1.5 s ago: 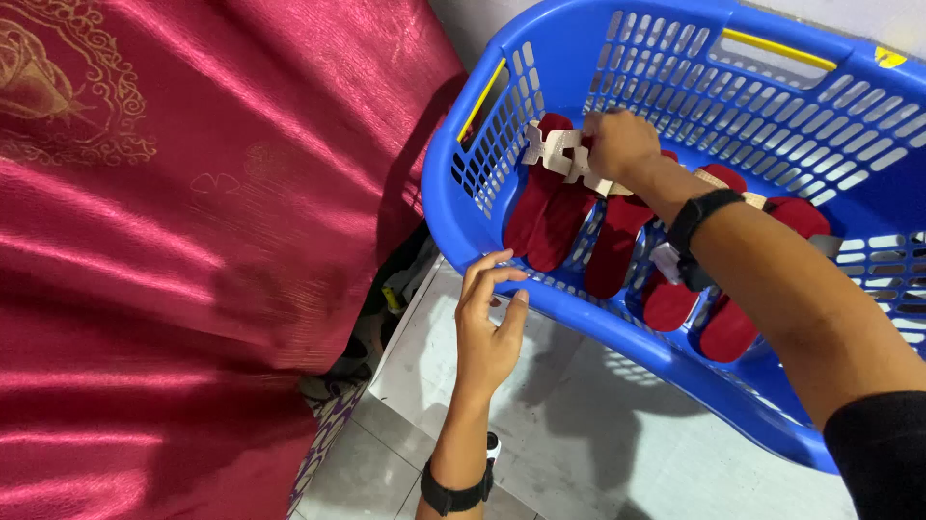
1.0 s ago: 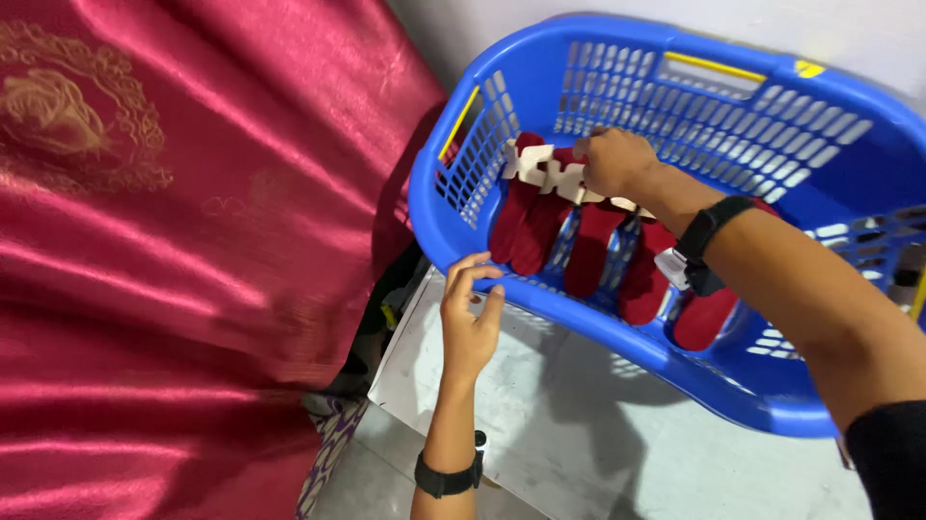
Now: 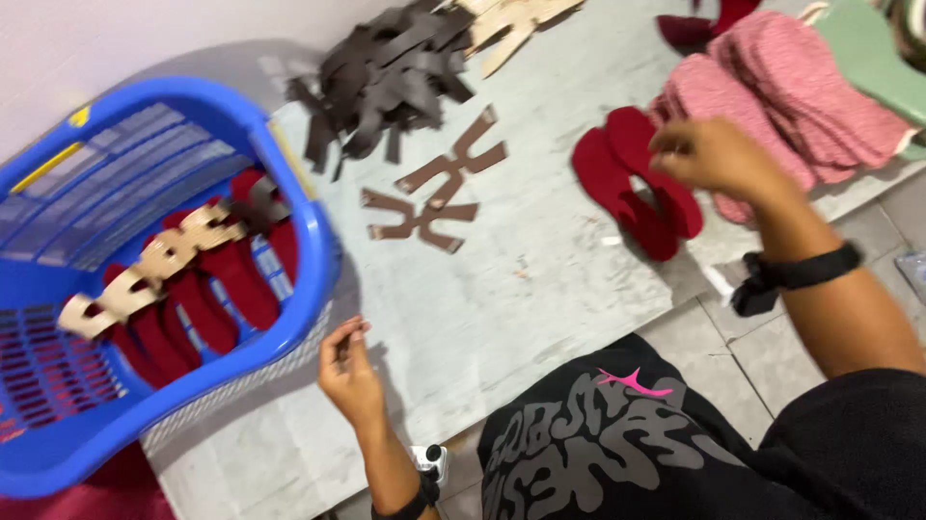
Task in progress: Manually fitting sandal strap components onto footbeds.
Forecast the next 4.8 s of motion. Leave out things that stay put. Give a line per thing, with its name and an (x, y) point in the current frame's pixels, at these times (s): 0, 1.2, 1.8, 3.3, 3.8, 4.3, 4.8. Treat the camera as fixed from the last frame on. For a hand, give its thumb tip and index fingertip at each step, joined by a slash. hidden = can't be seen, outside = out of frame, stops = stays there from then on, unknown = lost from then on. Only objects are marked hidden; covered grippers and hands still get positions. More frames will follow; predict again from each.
red footbed: (621, 196) (531, 217) (448, 240) (547, 208) (590, 225) (561, 235) (600, 233)
cream H-shaped strap: hidden (518, 18) (518, 18) (557, 109) (588, 163) (546, 190) (593, 199)
left hand: (355, 333)/(355, 326) (529, 201)/(540, 197) (436, 212)/(456, 210) (533, 189)/(508, 169) (566, 216)/(572, 189) (528, 213)/(550, 199) (574, 217)/(584, 209)
right hand: (656, 166)/(655, 149) (562, 255)/(565, 215) (518, 83)/(521, 72) (591, 91)/(588, 61) (613, 165)/(616, 156) (638, 154)/(652, 131) (620, 201)/(599, 160)

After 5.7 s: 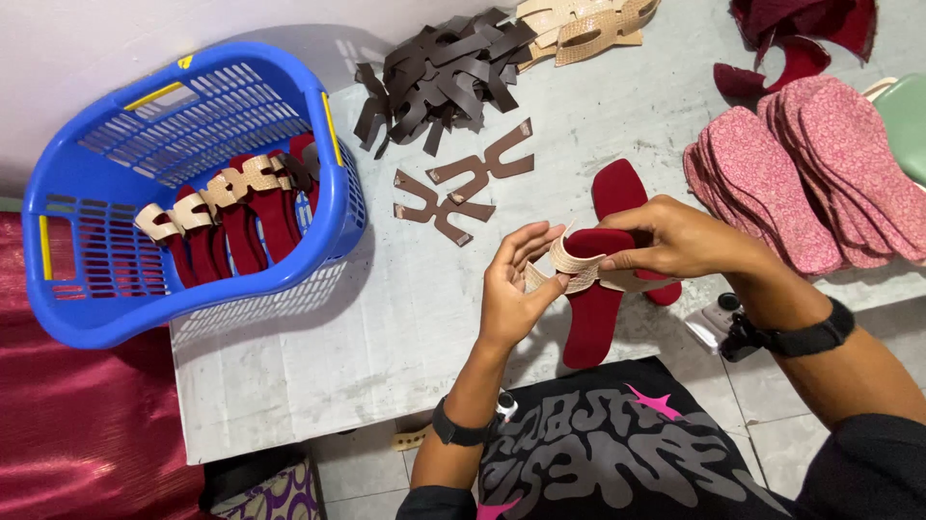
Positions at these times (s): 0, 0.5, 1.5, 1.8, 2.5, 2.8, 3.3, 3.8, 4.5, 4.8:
red footbed: (595, 296) (585, 308) (556, 293) (562, 280) (577, 282) (582, 283) (585, 306) (592, 311) (592, 327) (598, 329)
cream H-shaped strap: (582, 272) (578, 281) (557, 272) (570, 277) (585, 303) (584, 311) (588, 313) (593, 308) (608, 307) (616, 308)
left hand: (568, 277)/(542, 225) (562, 273)/(555, 247) (529, 262)/(519, 251) (540, 265)/(529, 254) (563, 279)/(553, 266) (567, 283)/(554, 268) (565, 272)/(556, 259) (574, 269)/(566, 258) (594, 270)/(586, 256) (596, 268)/(585, 260)
right hand: (606, 272)/(595, 250) (593, 280)/(587, 257) (598, 230)/(624, 205) (599, 238)/(618, 204) (634, 248)/(619, 233) (627, 264)/(607, 251) (606, 273)/(603, 257) (599, 274)/(591, 257) (605, 280)/(595, 269) (612, 283)/(609, 269)

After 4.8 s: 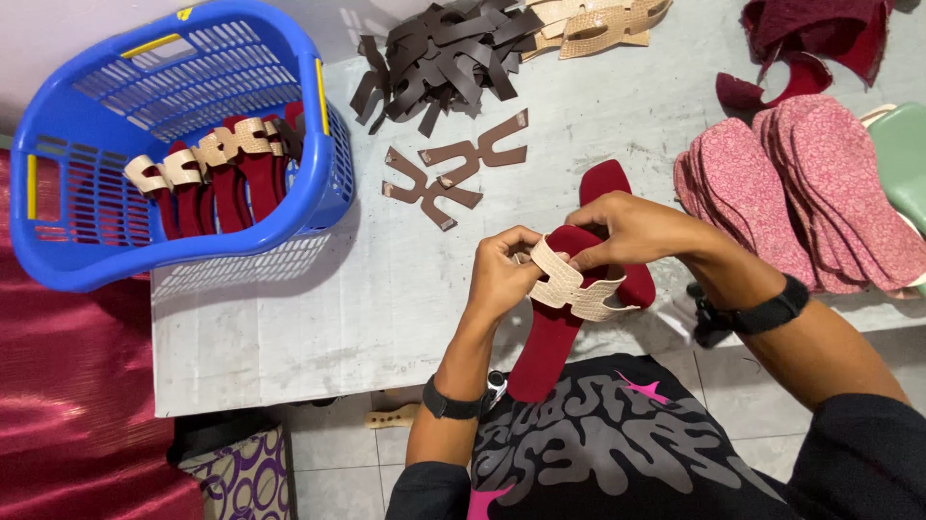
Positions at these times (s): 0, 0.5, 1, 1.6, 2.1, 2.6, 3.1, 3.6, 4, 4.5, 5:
red footbed: (556, 313) (547, 317) (549, 288) (541, 282) (537, 289) (529, 288) (519, 294) (510, 299) (506, 301) (507, 300) (475, 277)
cream H-shaped strap: (573, 293) (569, 291) (572, 255) (573, 244) (561, 253) (546, 256) (541, 260) (533, 271) (518, 264) (501, 261) (450, 242)
left hand: (560, 253)/(552, 245) (555, 256)/(546, 245) (514, 254)/(500, 211) (523, 253)/(528, 226) (536, 252)/(538, 237) (529, 254)/(534, 245) (517, 260)/(524, 250) (520, 261)/(516, 238) (514, 257)/(519, 245) (492, 256)/(501, 251) (435, 243)/(442, 234)
right hand: (573, 268)/(572, 255) (570, 266)/(561, 258) (586, 236)/(576, 227) (586, 228)/(566, 215) (568, 232)/(563, 227) (555, 239)/(547, 229) (551, 246)/(540, 233) (546, 252)/(543, 244) (520, 240)/(499, 210) (508, 227)/(502, 200) (538, 233)/(542, 214)

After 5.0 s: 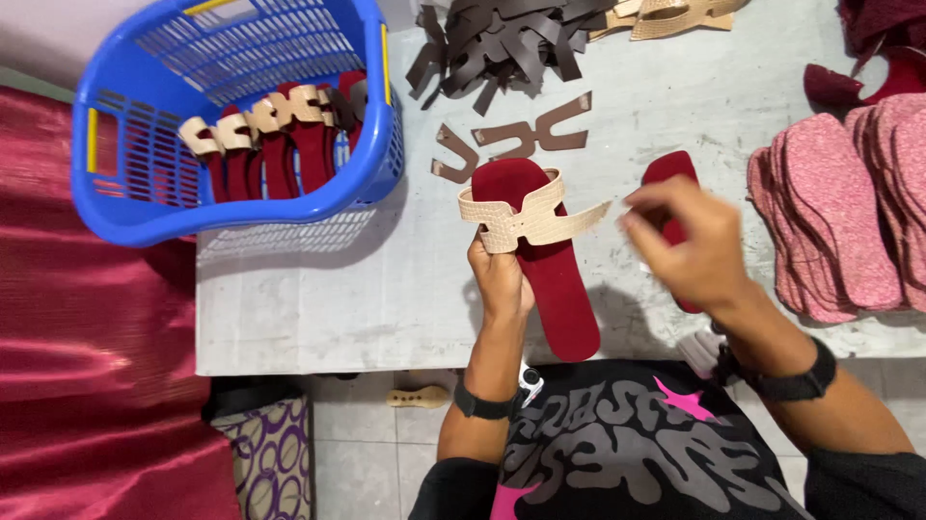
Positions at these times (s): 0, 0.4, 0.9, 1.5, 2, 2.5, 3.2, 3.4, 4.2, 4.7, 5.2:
red footbed: (543, 261) (554, 261) (568, 255) (588, 227) (609, 228) (606, 225) (616, 225) (615, 224) (680, 250) (688, 264) (678, 266)
cream H-shaped strap: (519, 224) (528, 220) (537, 214) (563, 192) (586, 192) (586, 189) (598, 197) (596, 197) (650, 232) (640, 262) (629, 258)
left hand: (505, 223)/(511, 215) (510, 216)/(519, 208) (521, 212)/(527, 198) (548, 191)/(552, 175) (575, 186)/(575, 169) (572, 186)/(572, 172) (585, 192)/(581, 173) (585, 198)/(580, 179) (541, 183)/(608, 197) (621, 248)/(625, 243) (609, 240)/(615, 230)
right hand: (626, 220)/(634, 199) (593, 230)/(602, 186) (587, 226)/(587, 184) (615, 201)/(612, 168) (628, 201)/(619, 180) (619, 197)/(608, 191) (626, 200)/(616, 185) (627, 195)/(615, 187) (671, 219)/(660, 219) (663, 242)/(658, 244) (653, 257)/(638, 260)

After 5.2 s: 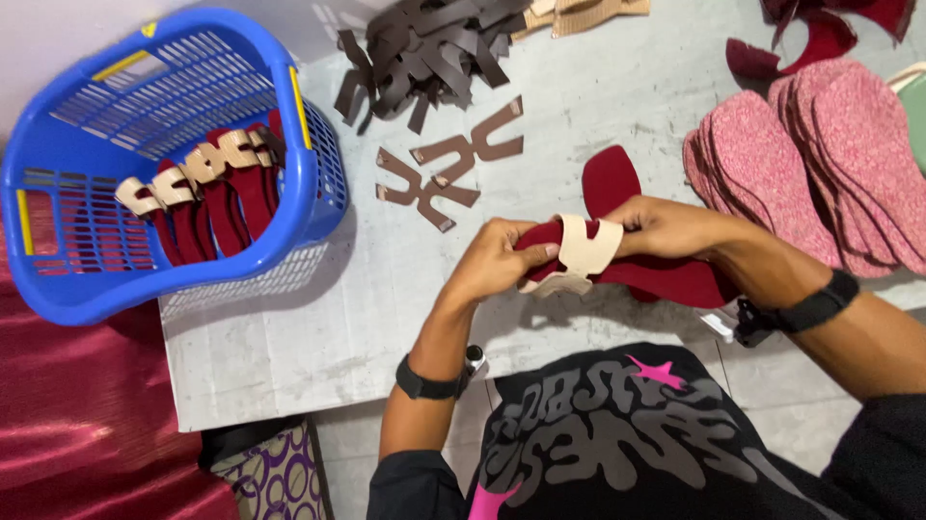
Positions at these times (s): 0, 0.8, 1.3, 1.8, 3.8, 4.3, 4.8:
red footbed: (627, 263) (608, 271) (552, 292) (434, 302) (86, 209) (313, 169) (389, 156)
cream H-shaped strap: (579, 261) (571, 261) (519, 286) (403, 292) (77, 175) (302, 137) (378, 125)
left hand: (555, 248)/(561, 236) (542, 259)/(548, 230) (487, 287)/(496, 266) (369, 277)/(384, 272) outside/(69, 146) (39, 179)/(67, 162) (115, 203)/(120, 198)
right hand: (602, 256)/(590, 259) (593, 251)/(575, 255) (545, 273)/(533, 281) (432, 281)/(424, 285) unknown

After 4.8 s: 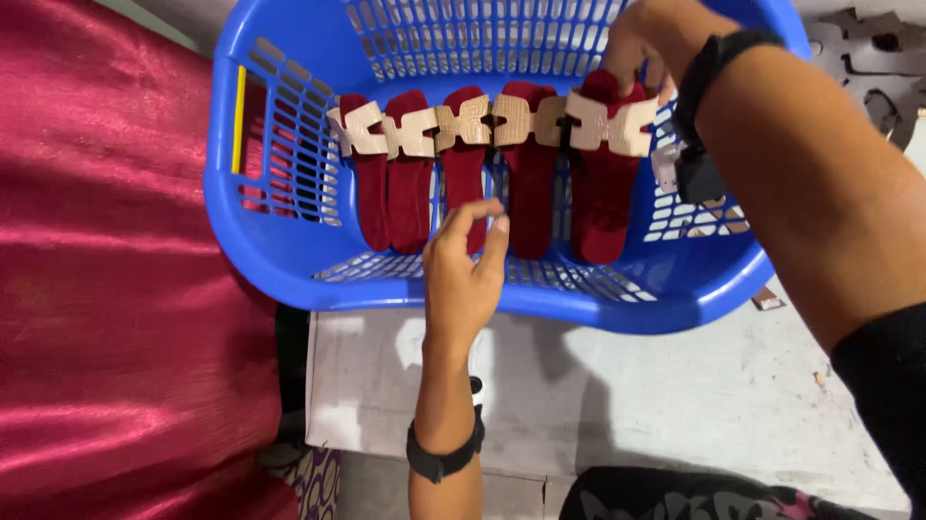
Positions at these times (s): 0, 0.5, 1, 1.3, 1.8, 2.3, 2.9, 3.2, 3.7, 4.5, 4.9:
red footbed: outside outside outside outside outside outside outside outside (924, 394) outside outside
cream H-shaped strap: (608, 126) (613, 125) (593, 137) stops
tan textured H-shaped strap: outside outside outside outside outside outside outside outside outside outside (877, 362)
left hand: (504, 215)/(497, 201) (511, 190)/(510, 184) (478, 209)/(480, 211) (497, 328)/(501, 319) (869, 438)/(863, 441) outside outside outside outside outside outside
right hand: (641, 33)/(639, 17) (629, 99)/(635, 88) unknown

